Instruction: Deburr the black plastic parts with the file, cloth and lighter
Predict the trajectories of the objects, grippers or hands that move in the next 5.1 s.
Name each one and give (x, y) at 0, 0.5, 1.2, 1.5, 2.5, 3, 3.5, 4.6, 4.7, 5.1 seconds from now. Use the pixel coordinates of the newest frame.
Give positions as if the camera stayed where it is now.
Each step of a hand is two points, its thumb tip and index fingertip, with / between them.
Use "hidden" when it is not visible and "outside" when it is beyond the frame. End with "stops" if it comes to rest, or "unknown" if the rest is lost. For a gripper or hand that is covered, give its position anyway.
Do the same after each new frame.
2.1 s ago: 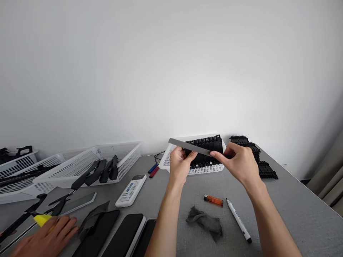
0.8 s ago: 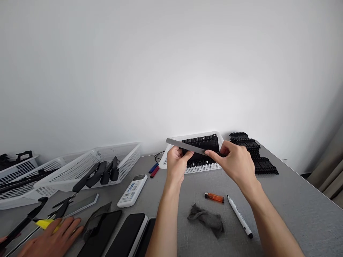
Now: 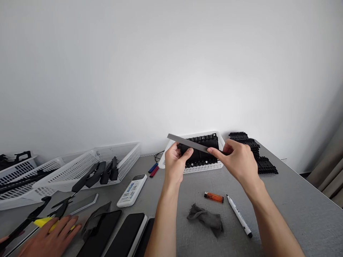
flat metal file with black and yellow handle: (205, 149) (203, 150) (202, 149) (222, 138) (209, 145) (222, 137) (212, 145) (222, 129) (219, 131) (207, 141)
black plastic plate with notched edges: (199, 148) (200, 148) (200, 149) (198, 149) (199, 149) (198, 150) (198, 150) (206, 154) (204, 156) (200, 155)
left hand: (195, 148)/(189, 144) (196, 148)/(190, 144) (196, 148)/(190, 143) (194, 147)/(187, 143) (197, 147)/(188, 143) (195, 148)/(186, 144) (195, 149)/(187, 144) (208, 155)/(205, 145) (207, 153)/(203, 143) (200, 150)/(193, 143)
right hand: (209, 148)/(228, 158) (208, 148)/(227, 157) (207, 150)/(226, 157) (226, 139)/(241, 150) (215, 144)/(232, 155) (226, 138)/(241, 151) (215, 144)/(233, 154) (215, 145)/(217, 145) (214, 145)/(217, 148) (211, 146)/(215, 157)

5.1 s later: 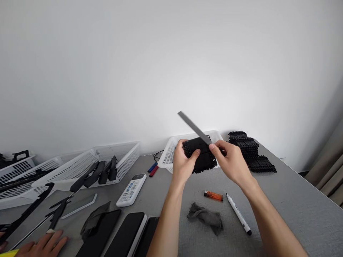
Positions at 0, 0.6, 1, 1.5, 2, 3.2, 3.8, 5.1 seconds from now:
flat metal file with black and yellow handle: (206, 140) (199, 152) (206, 145) (202, 149) (205, 145) (214, 141) (219, 133) (211, 146)
black plastic plate with notched edges: (199, 154) (198, 153) (196, 153) (195, 152) (194, 152) (192, 152) (202, 154) (198, 150)
left hand: (199, 149)/(192, 143) (199, 149)/(194, 140) (197, 149)/(190, 143) (196, 148)/(188, 143) (195, 148)/(187, 144) (190, 145)/(177, 142) (200, 150)/(196, 144) (195, 148)/(189, 143)
right hand: (211, 145)/(214, 156) (204, 154)/(209, 165) (210, 149)/(213, 157) (206, 153)/(209, 162) (208, 152)/(212, 161) (212, 147)/(218, 156) (216, 143)/(218, 149) (214, 146)/(231, 154)

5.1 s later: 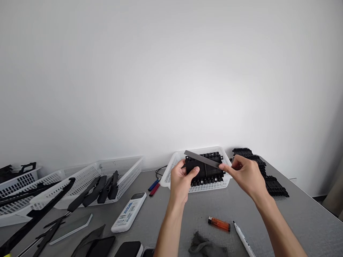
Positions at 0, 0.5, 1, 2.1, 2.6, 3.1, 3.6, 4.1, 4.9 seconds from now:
flat metal file with black and yellow handle: (217, 165) (215, 166) (212, 166) (217, 163) (239, 147) (242, 149) (224, 158) (238, 152) (231, 153)
black plastic plate with notched edges: (204, 168) (205, 168) (204, 169) (203, 168) (210, 171) (209, 171) (207, 173) (217, 175) (216, 181)
left hand: (201, 167)/(195, 161) (202, 167)/(196, 161) (203, 167)/(196, 160) (202, 167)/(194, 160) (209, 169)/(203, 161) (208, 168)/(200, 159) (204, 163)/(197, 160) (206, 167)/(203, 165) (215, 173)/(212, 167)
right hand: (220, 165)/(238, 174) (217, 165)/(236, 174) (216, 165)/(235, 174) (222, 163)/(241, 172) (227, 158)/(235, 158) (229, 158)/(235, 158) (218, 172)/(226, 177) (228, 161)/(233, 166) (221, 160)/(221, 162)

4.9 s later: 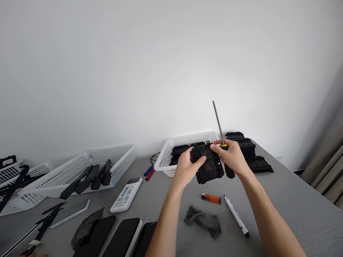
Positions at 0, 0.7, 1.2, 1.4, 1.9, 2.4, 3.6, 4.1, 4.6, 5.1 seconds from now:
flat metal file with black and yellow handle: (222, 136) (198, 153) (199, 152) (201, 151) (200, 151) (201, 150) (212, 141) (218, 146) (228, 137) (230, 128)
black plastic plate with notched edges: (207, 163) (198, 155) (197, 155) (196, 156) (195, 155) (194, 156) (195, 153) (196, 157) (205, 140) (198, 142)
left hand: (205, 156)/(203, 150) (198, 151)/(196, 145) (199, 151)/(196, 145) (198, 150)/(195, 145) (197, 150)/(193, 146) (194, 150)/(191, 147) (195, 149)/(191, 146) (195, 157)/(190, 158) (185, 142)/(191, 143) (188, 144)/(185, 142)
right hand: (211, 144)/(212, 145) (200, 155)/(212, 170) (201, 154)/(213, 170) (202, 154)/(213, 170) (203, 153)/(213, 168) (205, 152)/(214, 167) (213, 144)/(219, 160) (211, 143)/(218, 155) (216, 138)/(220, 144) (229, 134)/(226, 140)

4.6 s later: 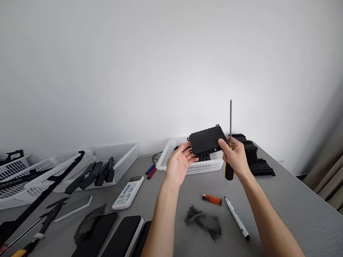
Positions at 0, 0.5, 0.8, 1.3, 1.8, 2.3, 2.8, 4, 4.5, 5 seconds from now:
flat metal file with black and yellow handle: (230, 139) (232, 130) (229, 134) (220, 153) (224, 152) (223, 152) (231, 149) (221, 145) (219, 147) (217, 147)
black plastic plate with notched edges: (207, 141) (201, 142) (199, 143) (201, 140) (198, 140) (199, 141) (196, 146) (198, 144) (203, 142) (205, 150)
left hand: (188, 143)/(193, 144) (191, 145)/(188, 143) (190, 145)/(187, 141) (192, 149)/(188, 138) (189, 149)/(185, 137) (190, 149)/(187, 137) (188, 146)/(185, 138) (191, 146)/(186, 142) (208, 157)/(208, 157) (209, 153)/(208, 145)
right hand: (219, 140)/(223, 146) (232, 136)/(228, 142) (231, 137)/(231, 149) (211, 149)/(231, 158) (213, 149)/(234, 157) (212, 150)/(234, 157) (221, 148)/(242, 154) (219, 145)/(225, 157) (204, 154)/(204, 154) (205, 149)/(204, 154)

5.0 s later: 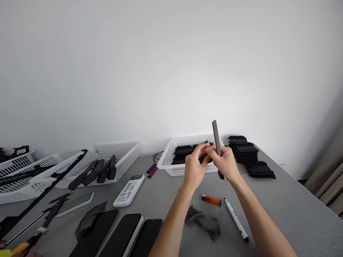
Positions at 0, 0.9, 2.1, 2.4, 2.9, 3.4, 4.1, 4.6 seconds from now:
flat metal file with black and yellow handle: (218, 148) (222, 148) (229, 144) (228, 151) (231, 156) (232, 155) (236, 140) (221, 149)
black plastic plate with notched edges: (206, 151) (201, 189) (203, 151) (201, 151) stops
left hand: (209, 154)/(209, 146) (198, 206)/(199, 185) (199, 149)/(194, 144) (197, 151)/(193, 146) (195, 152)/(194, 149) (195, 152)/(191, 149) (194, 151)/(190, 147) (198, 150)/(193, 148)
right hand: (206, 150)/(205, 155) (213, 147)/(216, 154) (223, 143)/(223, 149) (225, 144)/(239, 158) (217, 150)/(236, 161) (217, 150)/(234, 159) (235, 137)/(237, 150) (209, 149)/(213, 153)

